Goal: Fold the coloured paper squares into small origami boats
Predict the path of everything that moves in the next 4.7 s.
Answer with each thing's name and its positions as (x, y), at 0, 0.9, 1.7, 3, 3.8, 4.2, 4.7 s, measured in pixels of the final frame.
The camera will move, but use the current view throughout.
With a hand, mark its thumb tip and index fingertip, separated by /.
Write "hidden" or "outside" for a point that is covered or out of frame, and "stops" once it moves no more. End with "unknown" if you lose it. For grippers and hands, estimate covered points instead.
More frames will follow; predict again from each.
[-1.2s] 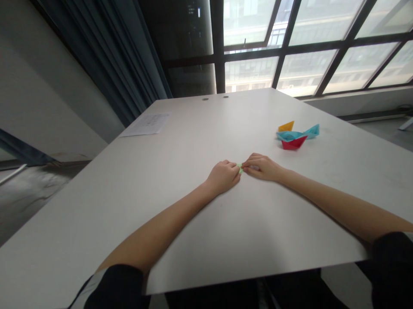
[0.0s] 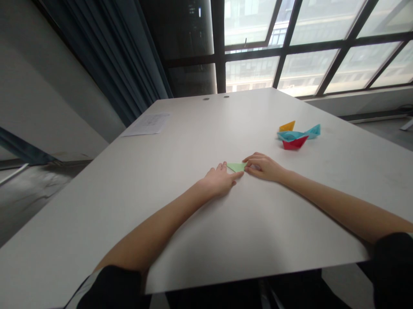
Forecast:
green origami paper: (237, 167) (237, 158) (239, 161) (238, 159) (241, 165) stops
left hand: (236, 182)/(241, 173) (235, 161)/(233, 165) (241, 157)/(236, 158) (240, 162)/(237, 156) (239, 161)/(237, 161) (243, 165)/(238, 164) (239, 160)/(236, 162)
right hand: (247, 170)/(246, 171) (242, 165)/(240, 157) (241, 166)/(240, 157) (244, 160)/(242, 157) stops

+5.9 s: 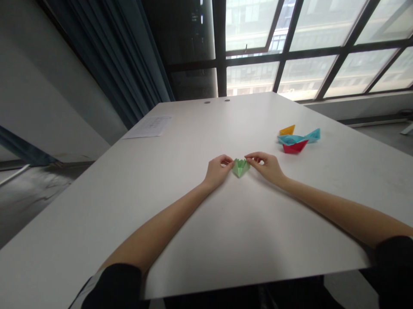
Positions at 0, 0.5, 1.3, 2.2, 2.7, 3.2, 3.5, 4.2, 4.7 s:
green origami paper: (241, 168) (242, 168) (242, 171) (240, 172) (241, 173) (242, 167) (244, 157) (238, 166) (242, 169)
left hand: (234, 163)/(233, 164) (231, 167)/(232, 168) (235, 168)/(236, 167) (237, 166)/(237, 169) (238, 168)/(240, 169) (239, 163)/(237, 158) (237, 160)/(234, 154) (240, 162)/(232, 156) (245, 166)/(241, 169)
right hand: (248, 160)/(245, 159) (253, 163)/(246, 163) (249, 165)/(244, 164) (244, 168)/(242, 167) (243, 168)/(241, 168) (247, 164)/(245, 165) (248, 156)/(249, 157) (245, 160)/(244, 160) (247, 157)/(248, 160)

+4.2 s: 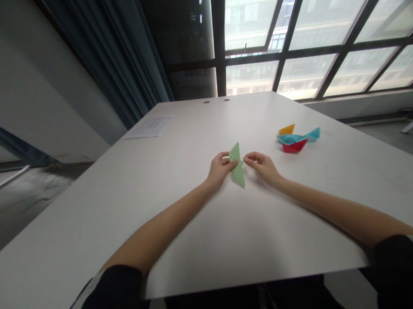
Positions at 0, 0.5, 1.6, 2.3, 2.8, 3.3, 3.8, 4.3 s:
green origami paper: (237, 166) (242, 169) (244, 165) (244, 170) (240, 175) (241, 163) (240, 168) (242, 171)
left hand: (239, 162)/(232, 156) (245, 166)/(241, 168) (241, 165)/(236, 169) (241, 167)/(238, 169) (243, 168)/(240, 170) (240, 162)/(234, 163) (236, 165)/(237, 166) (236, 170)/(242, 169)
right hand: (244, 160)/(244, 160) (246, 157)/(247, 160) (250, 154)/(251, 155) (246, 160)/(248, 161) (243, 163)/(243, 165) (243, 163)/(241, 162) (246, 168)/(242, 167) (245, 168)/(242, 170)

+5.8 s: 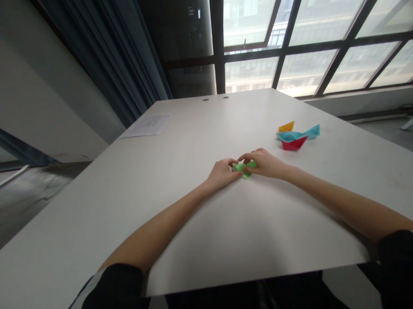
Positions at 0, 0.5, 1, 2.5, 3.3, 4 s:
green origami paper: (245, 169) (245, 171) (246, 166) (322, 144) stops
left hand: (242, 173)/(239, 165) (242, 174)/(239, 166) (241, 178)/(228, 155) stops
right hand: (245, 168)/(239, 163) (244, 165)/(244, 168) (250, 159)/(248, 160) (315, 131)/(320, 131) (251, 181)/(239, 155) unknown

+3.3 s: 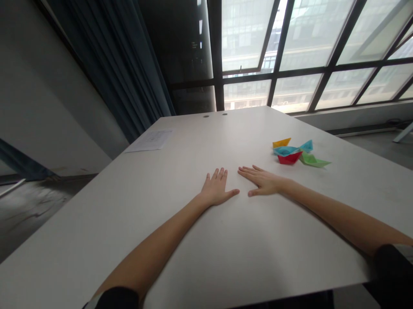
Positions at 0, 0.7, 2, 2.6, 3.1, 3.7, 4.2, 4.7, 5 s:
green origami paper: (314, 160) (314, 160) (314, 160) (314, 160) (312, 160) (302, 145) (244, 177) (231, 173) (230, 172)

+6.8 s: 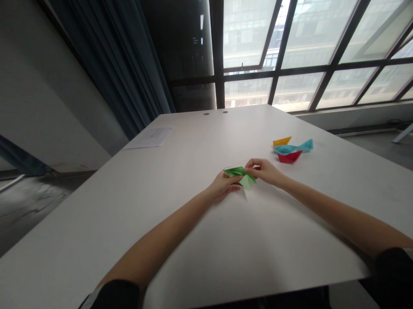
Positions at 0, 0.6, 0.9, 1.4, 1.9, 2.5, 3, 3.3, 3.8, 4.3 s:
green origami paper: (241, 176) (241, 172) (242, 174) (242, 172) (238, 169) (236, 174) (237, 158) (236, 159) (236, 163) (239, 166)
left hand: (244, 177)/(242, 172) (240, 185)/(241, 173) (246, 181)/(244, 173) (240, 179)/(238, 171) (237, 172)/(236, 173) (230, 173)/(230, 176) (227, 171)/(227, 173) (226, 166)/(224, 169) (225, 164)/(226, 163) (232, 170)/(229, 168)
right hand: (243, 172)/(247, 172) (247, 169)/(246, 168) (247, 172)/(245, 171) (250, 165)/(249, 166) (248, 163)/(247, 167) (246, 170)/(245, 173) (266, 150)/(266, 155) (257, 156)/(257, 158) (245, 167)/(245, 165) (244, 167)/(246, 170)

